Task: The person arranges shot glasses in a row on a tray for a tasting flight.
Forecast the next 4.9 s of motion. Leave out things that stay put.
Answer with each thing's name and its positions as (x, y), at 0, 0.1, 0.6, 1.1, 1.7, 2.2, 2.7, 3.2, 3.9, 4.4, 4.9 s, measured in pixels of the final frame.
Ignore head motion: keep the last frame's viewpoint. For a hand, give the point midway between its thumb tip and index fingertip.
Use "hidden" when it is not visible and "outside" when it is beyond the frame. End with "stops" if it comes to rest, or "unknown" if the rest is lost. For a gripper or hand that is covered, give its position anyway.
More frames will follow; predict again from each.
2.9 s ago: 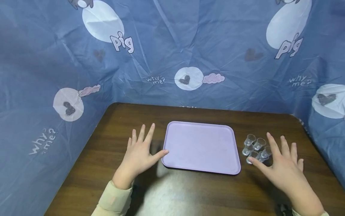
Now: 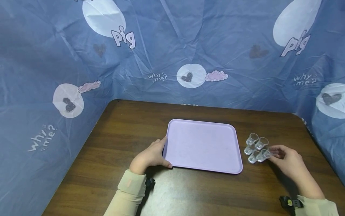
clear shot glass: (272, 151) (272, 152) (283, 148) (265, 143) (237, 141) (214, 139) (193, 139) (180, 139) stops
right hand: (262, 150) (264, 150) (273, 146) (257, 142) (230, 140) (208, 139) (189, 139) (177, 139) (176, 140) (183, 137) (202, 134)

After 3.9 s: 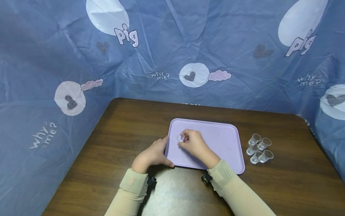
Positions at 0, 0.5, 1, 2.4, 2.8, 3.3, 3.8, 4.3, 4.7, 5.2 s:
right hand: (178, 139) (185, 137) (204, 134) (261, 142) (268, 145) (266, 150) (262, 155) (257, 155) (258, 155) (263, 154)

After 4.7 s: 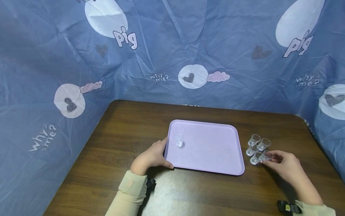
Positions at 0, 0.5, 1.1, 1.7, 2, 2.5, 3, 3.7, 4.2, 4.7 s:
clear shot glass: (266, 157) (271, 156) (274, 149) (258, 143) (243, 143) (226, 142) (208, 141) (196, 140) (191, 141) (189, 141)
right hand: (258, 156) (263, 155) (265, 149) (249, 144) (236, 143) (220, 143) (204, 142) (192, 141) (188, 142) (186, 142)

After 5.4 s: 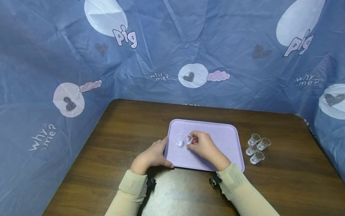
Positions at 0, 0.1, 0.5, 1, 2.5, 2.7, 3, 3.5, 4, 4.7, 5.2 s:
clear shot glass: (257, 158) (257, 158) (257, 158) (257, 158) (257, 158) (257, 158) (257, 158) (257, 157) (258, 157) (260, 156) (251, 152)
right hand: (185, 141) (185, 141) (190, 139) (205, 139) (253, 145) (255, 147) (254, 151) (251, 156) (251, 156) (252, 154) (244, 150)

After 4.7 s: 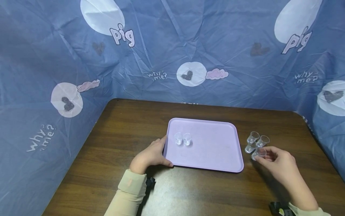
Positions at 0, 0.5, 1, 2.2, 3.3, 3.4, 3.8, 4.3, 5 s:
clear shot glass: (259, 154) (250, 150) (236, 144) (201, 139) (197, 140) stops
right hand: (251, 152) (243, 148) (228, 143) (198, 139) (194, 139) (194, 139) (200, 138) (211, 137) (233, 136)

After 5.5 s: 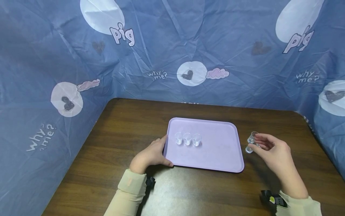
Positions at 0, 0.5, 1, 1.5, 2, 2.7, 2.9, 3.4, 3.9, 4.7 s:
clear shot glass: (250, 149) (250, 149) (250, 149) (251, 147) (250, 147) (251, 147) (251, 146) (243, 142) (226, 141) (210, 140)
right hand: (245, 138) (251, 142) (248, 146) (246, 147) (245, 147) (245, 146) (245, 145) (236, 141) (220, 141) (206, 141)

